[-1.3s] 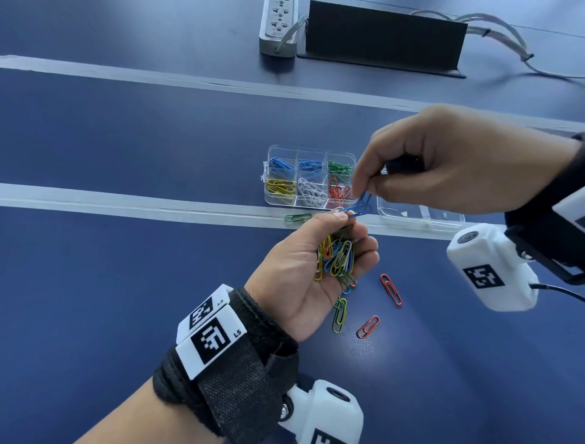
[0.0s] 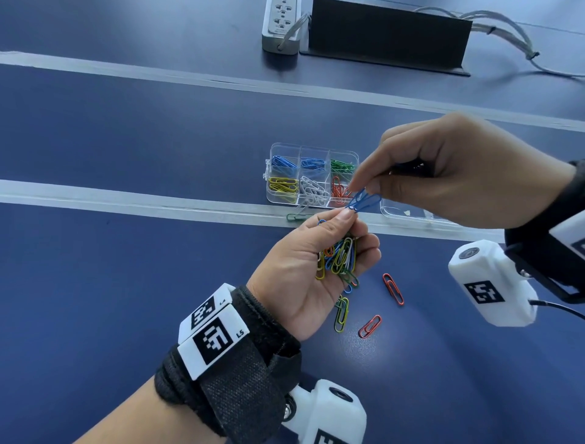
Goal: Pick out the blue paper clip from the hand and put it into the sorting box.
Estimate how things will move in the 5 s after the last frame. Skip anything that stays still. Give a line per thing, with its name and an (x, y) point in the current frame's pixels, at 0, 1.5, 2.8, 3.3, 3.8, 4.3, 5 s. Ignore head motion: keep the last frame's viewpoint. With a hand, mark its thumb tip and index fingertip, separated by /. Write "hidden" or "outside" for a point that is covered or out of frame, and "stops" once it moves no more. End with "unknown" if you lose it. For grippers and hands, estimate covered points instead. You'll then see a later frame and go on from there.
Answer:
bunch of mixed-color paper clips: (336, 257) (334, 258) (333, 260) (339, 265) (340, 267) (340, 268) (345, 272)
linked blue paper clips: (361, 200) (352, 221) (364, 209) (374, 205) (373, 210) (368, 218) (370, 229)
left hand: (353, 213)/(357, 216) (346, 209)/(354, 206) (357, 207)/(368, 212) (366, 217)/(377, 221) (372, 225)/(376, 230) (368, 229)/(369, 230) (367, 238)/(359, 233)
right hand: (368, 185)/(344, 190) (368, 210)/(353, 215) (383, 199)/(360, 204) (388, 185)/(358, 188) (381, 193)/(351, 199) (381, 200)/(351, 207) (388, 210)/(362, 225)

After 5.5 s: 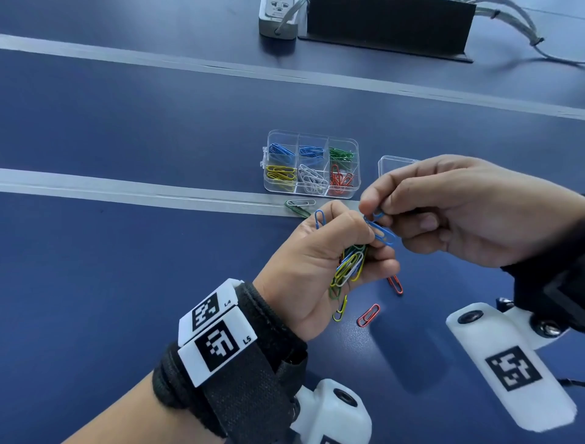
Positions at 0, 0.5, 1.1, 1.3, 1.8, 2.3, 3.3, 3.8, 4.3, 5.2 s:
bunch of mixed-color paper clips: (347, 266) (342, 263) (342, 262) (343, 261) (342, 261) (352, 269) (330, 251) (328, 250) (339, 257) (339, 261)
linked blue paper clips: (380, 228) (373, 219) (376, 217) (379, 215) (374, 212) (386, 230) (366, 205) (363, 205) (378, 195) (385, 200)
left hand: (376, 236)/(358, 237) (376, 225)/(364, 218) (374, 220)/(381, 227) (375, 218)/(388, 223) (372, 214)/(371, 220) (382, 231)/(372, 231) (360, 201)/(354, 206) (357, 202)/(350, 203) (371, 207)/(373, 207) (392, 214)/(390, 200)
right hand: (381, 216)/(370, 218) (384, 205)/(353, 215) (377, 215)/(364, 212) (376, 210)/(366, 206) (376, 202)/(364, 203) (382, 215)/(371, 223) (382, 210)/(377, 203) (371, 220)/(360, 199) (377, 197)/(374, 196) (381, 191)/(370, 191)

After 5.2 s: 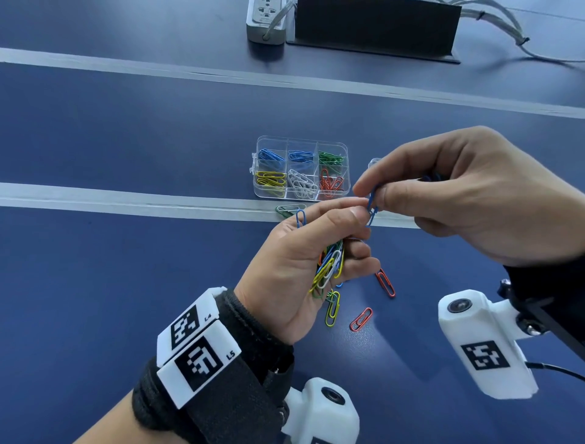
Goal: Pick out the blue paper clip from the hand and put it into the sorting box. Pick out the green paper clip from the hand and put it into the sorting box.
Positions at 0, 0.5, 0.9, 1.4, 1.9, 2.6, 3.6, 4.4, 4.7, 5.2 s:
bunch of mixed-color paper clips: (328, 266) (331, 267) (329, 268) (321, 271) (318, 272) (323, 273) (318, 268) (301, 248) stops
linked blue paper clips: (372, 205) (366, 204) (363, 211) (357, 223) (361, 210) (358, 224) (349, 212) (276, 144) (272, 151) (272, 151)
left hand: (379, 219)/(377, 205) (367, 209)/(362, 226) (360, 211)/(361, 216) (362, 210)/(350, 223) (360, 206)/(366, 215) (357, 213)/(363, 221) (344, 201)/(351, 205) (282, 184)/(339, 196) (277, 184)/(339, 196) (291, 196)/(338, 191)
right hand: (369, 196)/(356, 197) (365, 195)/(352, 176) (361, 205)/(353, 187) (354, 220)/(339, 202) (361, 209)/(351, 196) (357, 215)/(351, 209) (352, 207)/(341, 192) (277, 127)/(267, 134) (272, 132)/(253, 130) (315, 138)/(280, 143)

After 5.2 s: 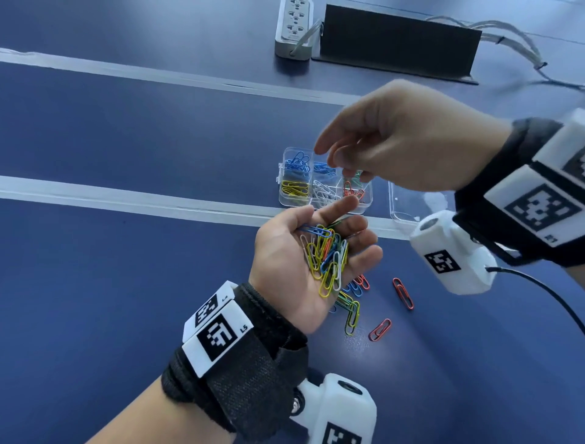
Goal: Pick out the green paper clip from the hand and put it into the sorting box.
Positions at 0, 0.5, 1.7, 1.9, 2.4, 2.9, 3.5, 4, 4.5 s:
bunch of mixed-color paper clips: (325, 256) (335, 267) (329, 252) (330, 256) (338, 253) (339, 261) (336, 253) (332, 257) (332, 248)
blue paper clip: hidden hidden hidden hidden (323, 247) (327, 244) (324, 242) (324, 247) (368, 186)
left hand: (316, 207)/(364, 204) (318, 201)/(369, 206) (312, 207)/(361, 195) (315, 213)/(359, 208) (326, 212)/(373, 195) (331, 211)/(370, 210) (325, 208)/(358, 190) (320, 209)/(351, 208) (317, 208)/(355, 189)
right hand: (344, 153)/(310, 155) (312, 241)/(320, 235) (361, 246)/(334, 249) (344, 261)/(319, 257) (347, 223)/(336, 222) (329, 254)/(294, 246) (317, 214)/(313, 225) (329, 252)/(318, 253) (325, 215)/(331, 219)

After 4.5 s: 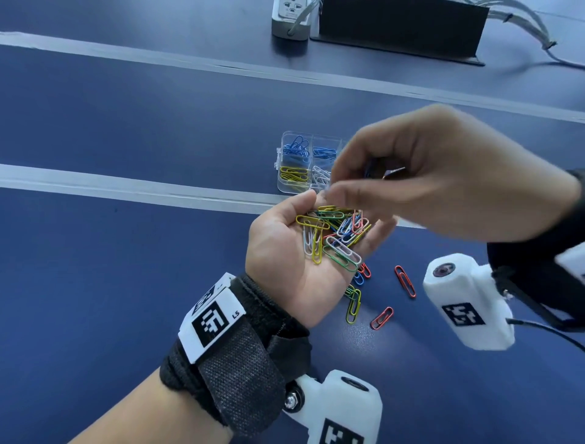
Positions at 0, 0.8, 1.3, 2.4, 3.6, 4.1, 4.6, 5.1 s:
blue paper clip: (370, 168) (409, 201) (400, 209) hidden hidden hidden hidden hidden
blue paper clip: (346, 228) (347, 223) (352, 221) (363, 165) hidden hidden hidden hidden
left hand: (317, 194)/(356, 174) (314, 195)/(361, 173) (312, 193)/(356, 171) (319, 196)/(360, 174) (310, 189)/(358, 169) (311, 193)/(346, 177) (312, 194)/(334, 181) (311, 192)/(336, 183)
right hand: (325, 199)/(332, 203) (350, 230)/(333, 227) (349, 237)/(330, 233) (341, 145)/(348, 163) (339, 186)/(321, 192) (334, 211)/(326, 210) (335, 210)/(334, 217) (326, 249)/(299, 248)

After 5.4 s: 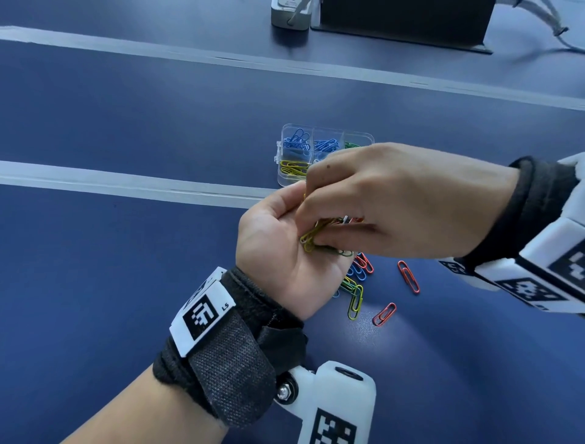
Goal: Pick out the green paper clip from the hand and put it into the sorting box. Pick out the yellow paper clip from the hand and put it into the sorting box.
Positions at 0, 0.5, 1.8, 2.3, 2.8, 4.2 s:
bunch of mixed-color paper clips: (335, 236) (331, 238) (319, 222) (324, 221) (322, 226) (314, 214)
yellow paper clip: (313, 235) (312, 234) (294, 166) stops
left hand: (311, 188)/(328, 184) (304, 188)/(308, 191) (297, 187)/(326, 173) (307, 181)/(340, 168) (302, 178)/(343, 168) (296, 178)/(330, 158)
right hand: (315, 238)/(304, 233) (319, 226)/(304, 227) (289, 144)/(285, 146) (311, 167)/(304, 172) (322, 193)/(320, 197) (345, 214)/(341, 213)

